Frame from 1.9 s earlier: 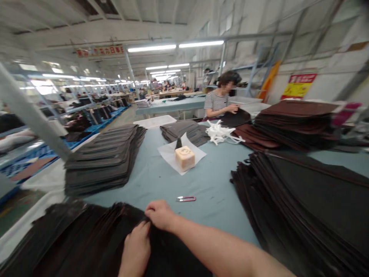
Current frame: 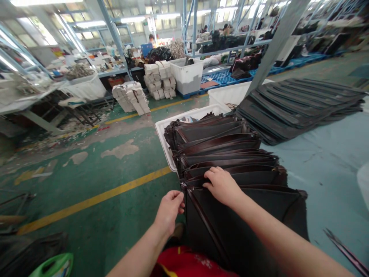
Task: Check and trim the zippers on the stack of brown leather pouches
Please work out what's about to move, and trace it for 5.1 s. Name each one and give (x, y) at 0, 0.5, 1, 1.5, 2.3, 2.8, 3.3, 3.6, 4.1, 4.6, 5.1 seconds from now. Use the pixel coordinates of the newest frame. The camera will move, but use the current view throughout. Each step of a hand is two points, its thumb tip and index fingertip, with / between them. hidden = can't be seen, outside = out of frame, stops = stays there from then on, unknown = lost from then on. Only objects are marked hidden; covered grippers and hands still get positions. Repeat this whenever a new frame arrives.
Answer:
bunch of dark brown leather pouches: (248, 225) (245, 228) (247, 222) (246, 219) (243, 215) (245, 213) (245, 208) (245, 208) (245, 206) (243, 203) (240, 200)
left hand: (185, 194)/(185, 197) (189, 193)/(191, 192) (188, 188)/(187, 192) (187, 187)/(188, 193) (191, 189)/(189, 196) (189, 183)/(185, 181) (192, 173)/(193, 178) (189, 169)/(191, 176) (192, 172)/(195, 174) (192, 176)/(195, 175) (180, 169)/(180, 167)
right hand: (205, 185)/(206, 181) (194, 196)/(195, 199) (193, 203)/(194, 205) (193, 203)/(194, 205) (193, 190)/(195, 194) (198, 178)/(202, 179) (194, 182)/(197, 186) (193, 182)/(195, 185) (194, 180)/(196, 184) (190, 174)/(194, 172) (191, 162)/(192, 160)

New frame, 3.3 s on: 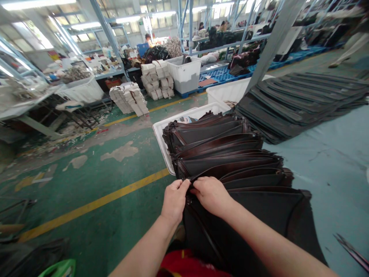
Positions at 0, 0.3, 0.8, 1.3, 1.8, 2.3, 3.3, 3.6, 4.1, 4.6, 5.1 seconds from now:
bunch of dark brown leather pouches: (249, 219) (250, 219) (249, 217) (247, 214) (244, 209) (244, 209) (242, 203) stops
left hand: (190, 181)/(192, 186) (187, 176)/(190, 183) (190, 180)/(193, 180) (190, 183)/(194, 181) (178, 176)/(178, 173) (179, 176)/(181, 175) (180, 163)/(185, 169) (184, 165)/(186, 171) (185, 171)/(187, 170) (185, 175)/(188, 169) (182, 171)/(187, 171)
right hand: (193, 190)/(196, 193) (192, 190)/(195, 193) (193, 187)/(195, 191) (188, 181)/(192, 179) (190, 167)/(190, 165) (191, 167)/(192, 164) (187, 181)/(189, 183) (188, 182)/(188, 183) (188, 181)/(188, 184) (187, 177)/(188, 182) (187, 172)/(191, 178)

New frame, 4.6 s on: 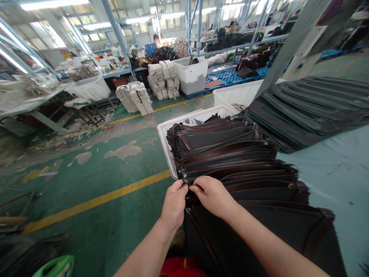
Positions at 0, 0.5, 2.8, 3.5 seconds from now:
bunch of dark brown leather pouches: (255, 223) (256, 224) (248, 225) (246, 217)
right hand: (192, 187)/(194, 192) (193, 180)/(197, 188) (288, 198)/(292, 207) (199, 184)/(206, 193)

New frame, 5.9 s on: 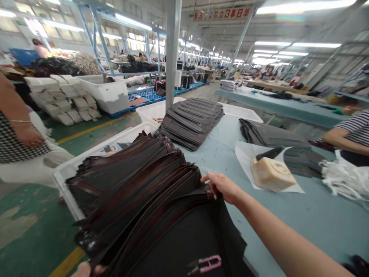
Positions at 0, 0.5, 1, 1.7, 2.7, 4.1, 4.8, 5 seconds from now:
pink thread snips: (206, 265) (206, 265) (206, 265) (206, 265) (206, 265) hidden (247, 228) (247, 227)
bunch of dark brown leather pouches: (170, 235) (172, 229) (178, 227) (181, 230) (184, 239) (201, 260) (213, 258) (212, 255)
right hand: (205, 175)/(202, 184) (199, 177)/(202, 176) (206, 186)/(208, 184) (211, 193)/(214, 199) (218, 198)/(227, 210) outside (261, 235)/(261, 246) (259, 230)/(259, 241)

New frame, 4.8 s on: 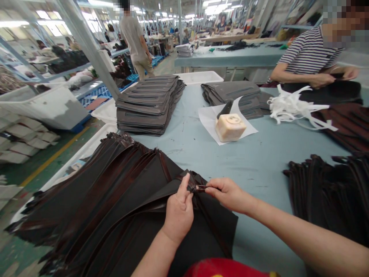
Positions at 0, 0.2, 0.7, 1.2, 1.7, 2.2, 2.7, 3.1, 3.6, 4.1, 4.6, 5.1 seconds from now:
pink thread snips: (202, 188) (201, 188) (226, 153) (221, 174) (224, 174) (224, 174) (224, 174) (224, 174) (224, 174) hidden hidden hidden
bunch of dark brown leather pouches: (164, 231) (164, 228) (168, 229) (167, 225) (168, 224) (167, 223) (167, 220) (167, 215) (154, 212) (151, 212) (148, 216) (149, 220)
left hand: (190, 194)/(188, 175) (190, 195)/(187, 175) (192, 195)/(189, 178) (191, 182)/(181, 170) (189, 186)/(182, 170) (189, 186)/(179, 168) (179, 179)/(179, 171) (158, 166)/(159, 162) (156, 172)/(148, 167) (166, 177)/(167, 172) (170, 179)/(176, 181) (170, 177)/(175, 173)
right hand: (206, 190)/(208, 198) (204, 188)/(205, 196) (223, 145)/(222, 154) (221, 176)/(222, 176) (188, 184)/(192, 191) (190, 170)/(188, 183) (184, 170)/(185, 179) (184, 173)/(184, 182) (178, 164)/(182, 176) (167, 170)/(166, 169) (165, 161)/(159, 163) (176, 171)/(177, 173)

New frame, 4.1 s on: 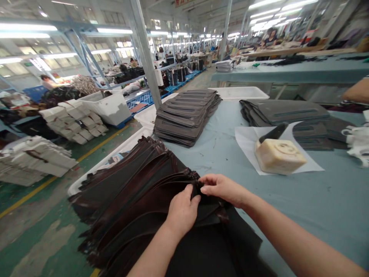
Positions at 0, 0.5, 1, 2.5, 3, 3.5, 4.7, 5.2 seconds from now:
bunch of dark brown leather pouches: (179, 231) (177, 235) (177, 240) (183, 272) (176, 276) outside (159, 271) outside
left hand: (199, 197)/(199, 191) (204, 200)/(210, 205) (205, 199)/(209, 195) (199, 231)/(206, 223) outside outside outside outside
right hand: (202, 190)/(200, 187) (200, 179)/(193, 178) (212, 195)/(212, 196) (209, 205)/(207, 209) unknown

